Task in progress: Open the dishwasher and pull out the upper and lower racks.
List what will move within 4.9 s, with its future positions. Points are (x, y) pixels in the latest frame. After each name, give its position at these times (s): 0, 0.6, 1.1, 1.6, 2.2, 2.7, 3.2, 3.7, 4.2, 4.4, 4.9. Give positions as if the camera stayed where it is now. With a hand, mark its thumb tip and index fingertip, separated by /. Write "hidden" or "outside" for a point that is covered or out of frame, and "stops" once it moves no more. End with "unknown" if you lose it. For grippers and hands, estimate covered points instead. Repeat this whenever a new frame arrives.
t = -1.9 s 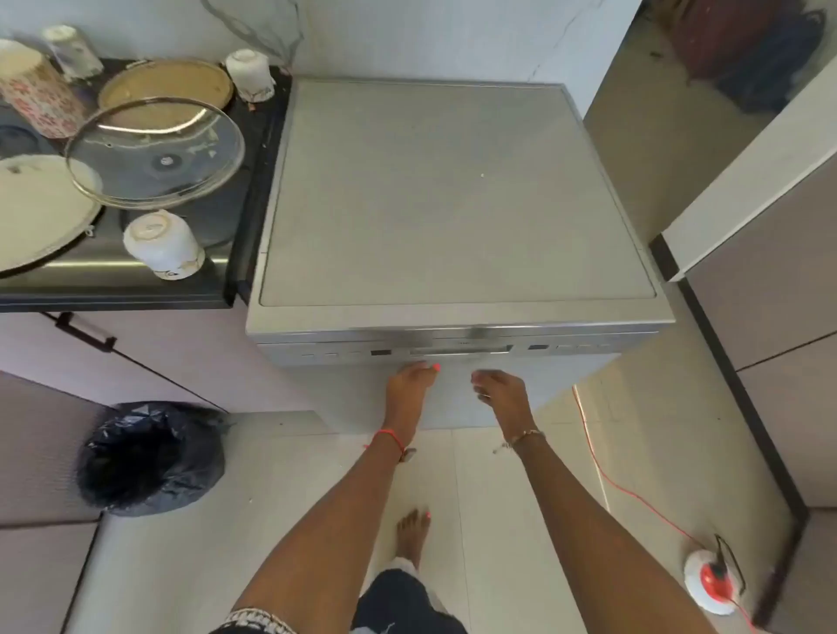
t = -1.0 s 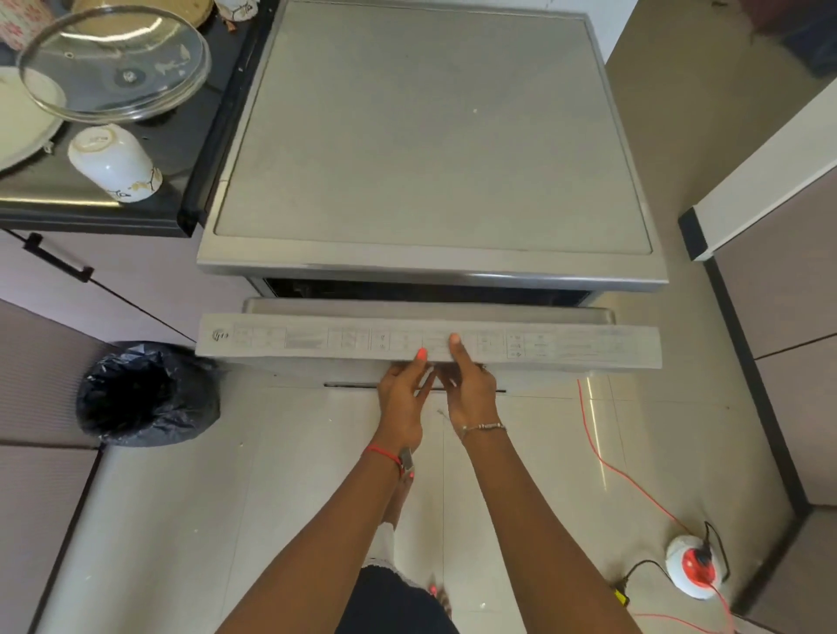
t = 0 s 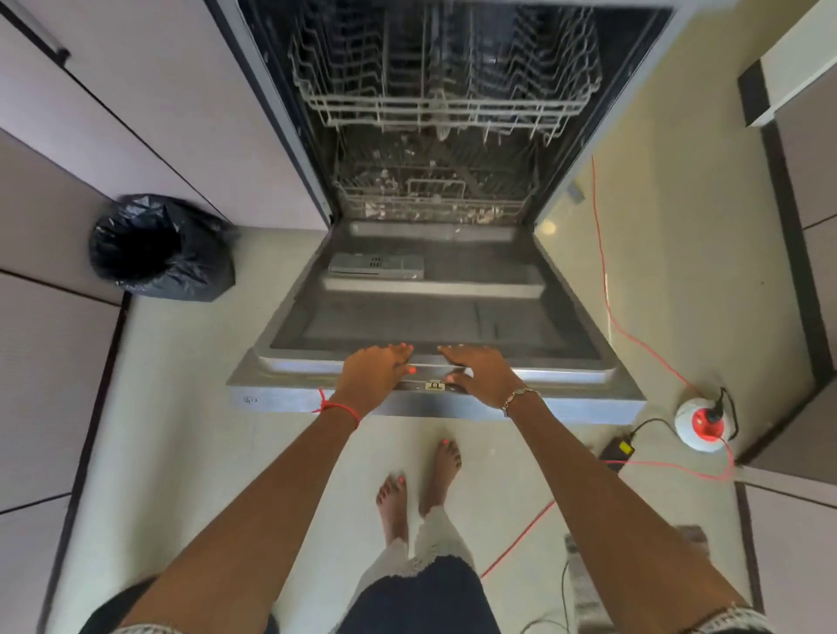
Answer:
steel dishwasher door: (434, 314) (427, 340) stops
lower wire dishwasher rack: (434, 183) (434, 183) (434, 183) (434, 183) (434, 183) (434, 183) (441, 175) (435, 205) (434, 255) (434, 279) (434, 295)
left hand: (412, 358)/(412, 336) (382, 462)/(410, 441) (379, 461)/(406, 439) (399, 415)/(396, 401) (427, 251)/(424, 238) (413, 210)/(413, 177) (415, 188)/(422, 178) (407, 250)/(416, 247) (404, 341)/(411, 334) (401, 377)/(411, 361) (395, 409)/(410, 378)
right hand: (446, 374)/(439, 346) (448, 452)/(430, 427) (446, 458)/(426, 432) (437, 398)/(439, 384) (455, 252)/(461, 251) (446, 189)/(451, 180) (440, 197)/(446, 184) (442, 257)/(443, 247) (447, 342)/(440, 337) (444, 373)/(441, 369) (449, 408)/(443, 383)

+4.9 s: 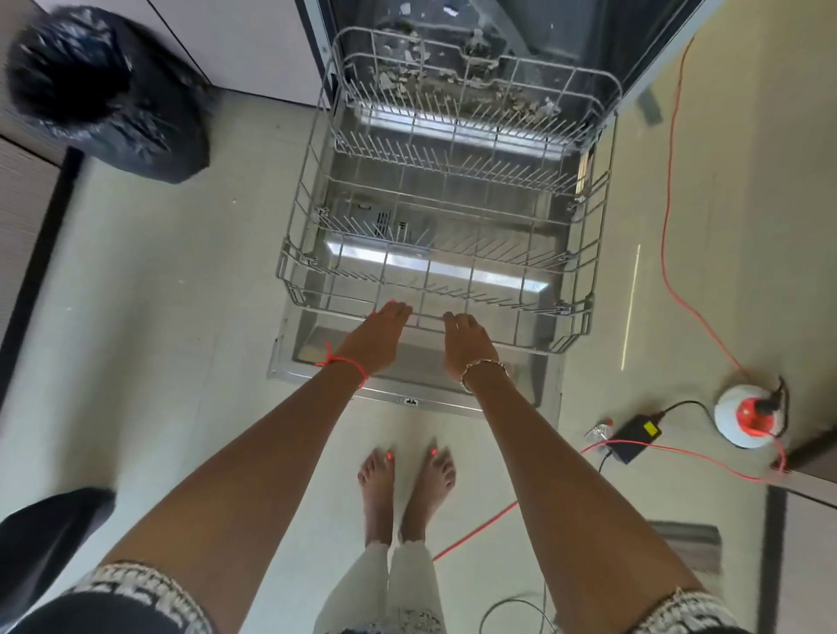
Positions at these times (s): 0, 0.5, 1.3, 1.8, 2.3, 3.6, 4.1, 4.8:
lower wire dishwasher rack: (455, 196) (442, 212) stops
upper wire dishwasher rack: outside outside outside outside outside (493, 23) (485, 57) (490, 46)
left hand: (381, 330)/(408, 294) (412, 311)/(418, 266) outside outside outside (348, 183)/(371, 186) (316, 230)/(340, 232) (278, 248)/(274, 170)
right hand: (455, 341)/(450, 309) (462, 317)/(465, 272) outside outside outside (535, 227)/(486, 198) (502, 274)/(463, 247) (400, 210)/(418, 191)

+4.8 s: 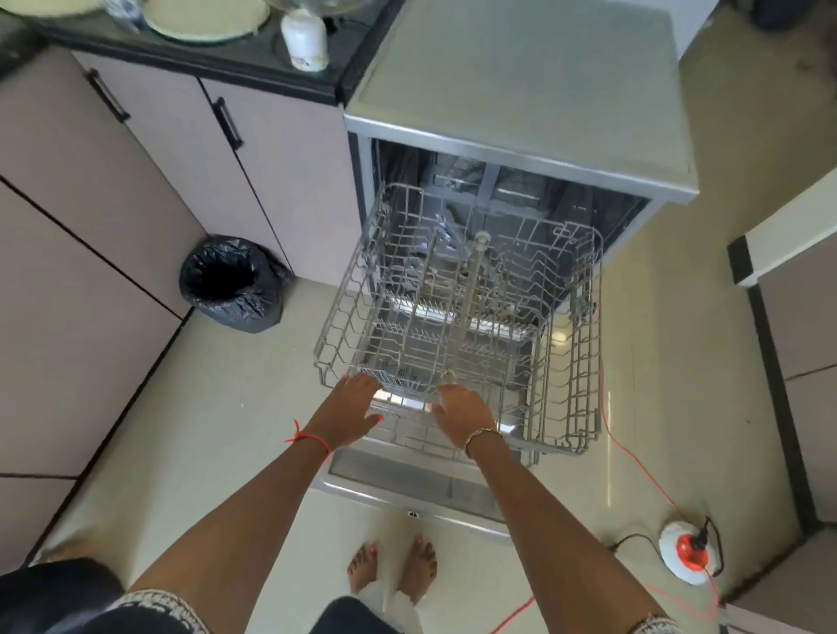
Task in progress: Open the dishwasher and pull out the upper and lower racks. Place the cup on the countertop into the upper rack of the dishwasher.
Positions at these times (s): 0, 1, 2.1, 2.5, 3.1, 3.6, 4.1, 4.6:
red floral mug: hidden outside outside outside outside outside outside (169, 6)
left hand: (382, 409)/(380, 376) (142, 194)/(140, 160) outside outside outside outside outside (124, 31)/outside
right hand: (432, 399)/(437, 389) (187, 188)/(204, 179) outside outside outside outside outside (143, 2)/outside

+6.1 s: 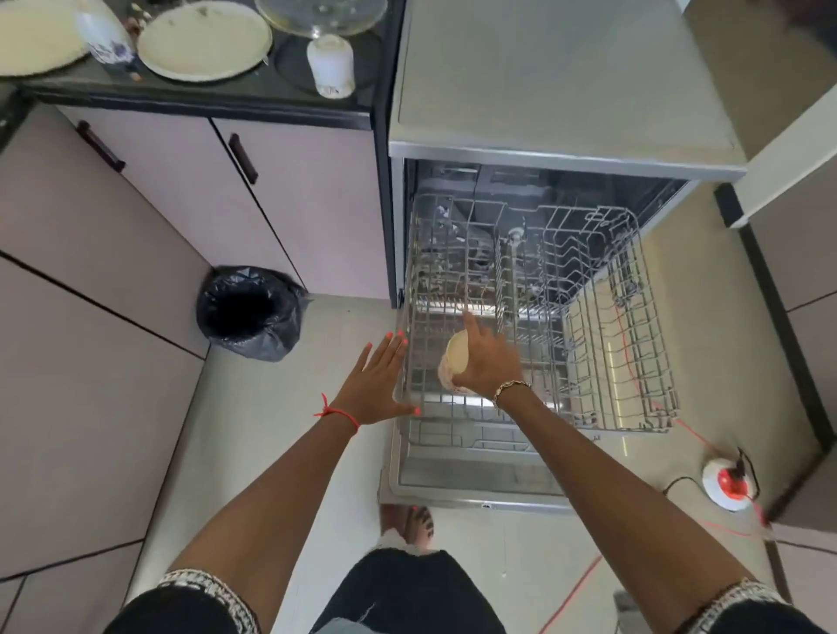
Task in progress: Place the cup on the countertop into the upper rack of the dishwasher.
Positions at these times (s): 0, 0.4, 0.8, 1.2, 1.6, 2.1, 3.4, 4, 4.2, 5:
red floral mug: (459, 362) (434, 364) (425, 372) (426, 374) stops
left hand: (426, 407)/(403, 334) (417, 390)/(404, 342) (408, 390)/(404, 346) (404, 393)/(399, 348) (347, 374)/(325, 332) (176, 265)/(168, 227) outside outside outside outside
right hand: (450, 380)/(466, 310) (425, 382)/(441, 333) (417, 391)/(430, 344) (418, 399)/(430, 343) (365, 331)/(374, 280) (221, 238)/(231, 197) outside outside outside outside

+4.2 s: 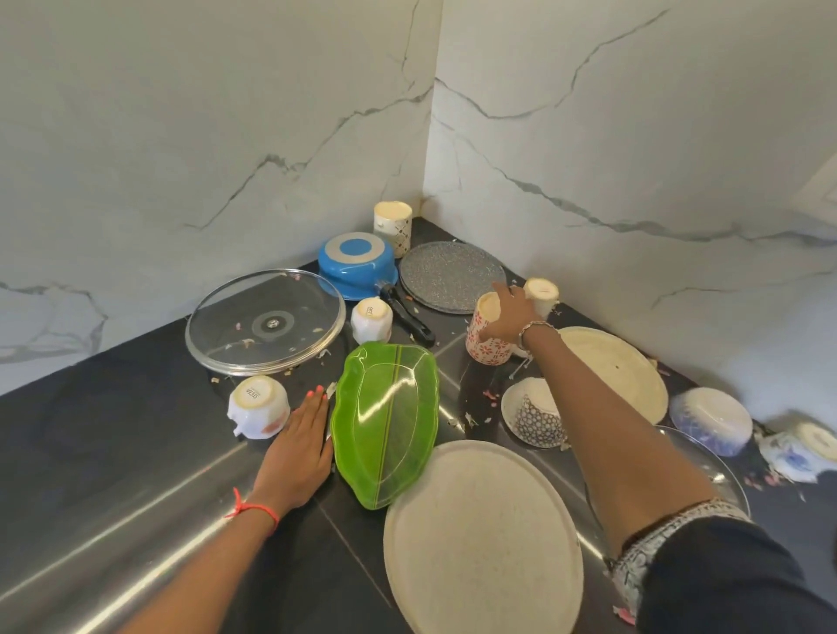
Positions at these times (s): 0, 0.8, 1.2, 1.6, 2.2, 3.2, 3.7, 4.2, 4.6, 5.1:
red floral mug: (490, 328) (501, 328) (574, 414) outside hidden hidden hidden hidden hidden hidden
left hand: (332, 434)/(323, 390) (335, 427)/(322, 393) (360, 487)/(346, 433) outside/(449, 563) outside unknown
right hand: (479, 335)/(495, 282) (487, 335)/(504, 269) (551, 421)/(574, 340) outside/(743, 530) unknown

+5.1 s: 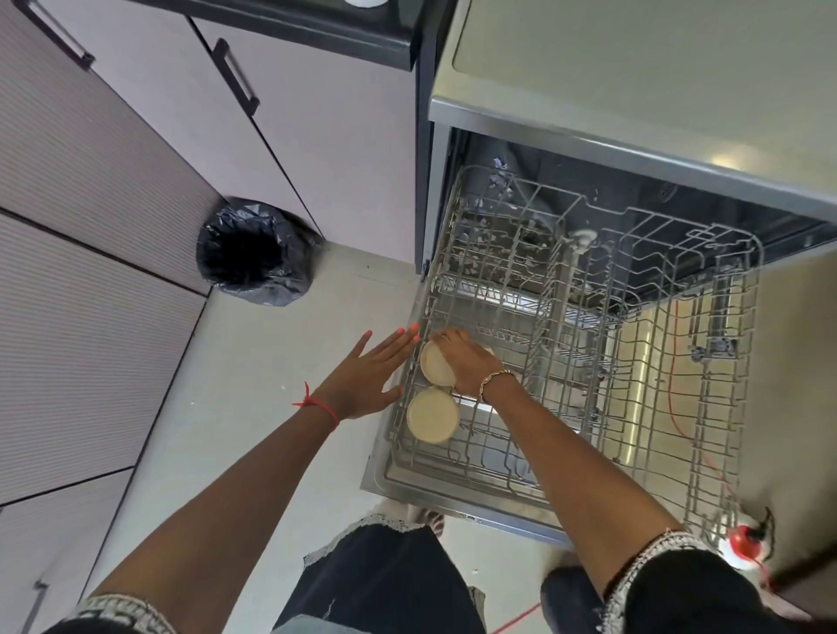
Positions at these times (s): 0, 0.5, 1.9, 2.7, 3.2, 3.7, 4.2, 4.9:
red floral mug: (441, 362) (442, 356) (419, 423) hidden hidden hidden hidden hidden
left hand: (404, 385)/(415, 333) (404, 385)/(415, 333) (278, 405)/(253, 338) outside outside outside outside outside
right hand: (441, 387)/(432, 331) (432, 383)/(452, 322) (327, 370)/(344, 339) outside outside outside outside outside

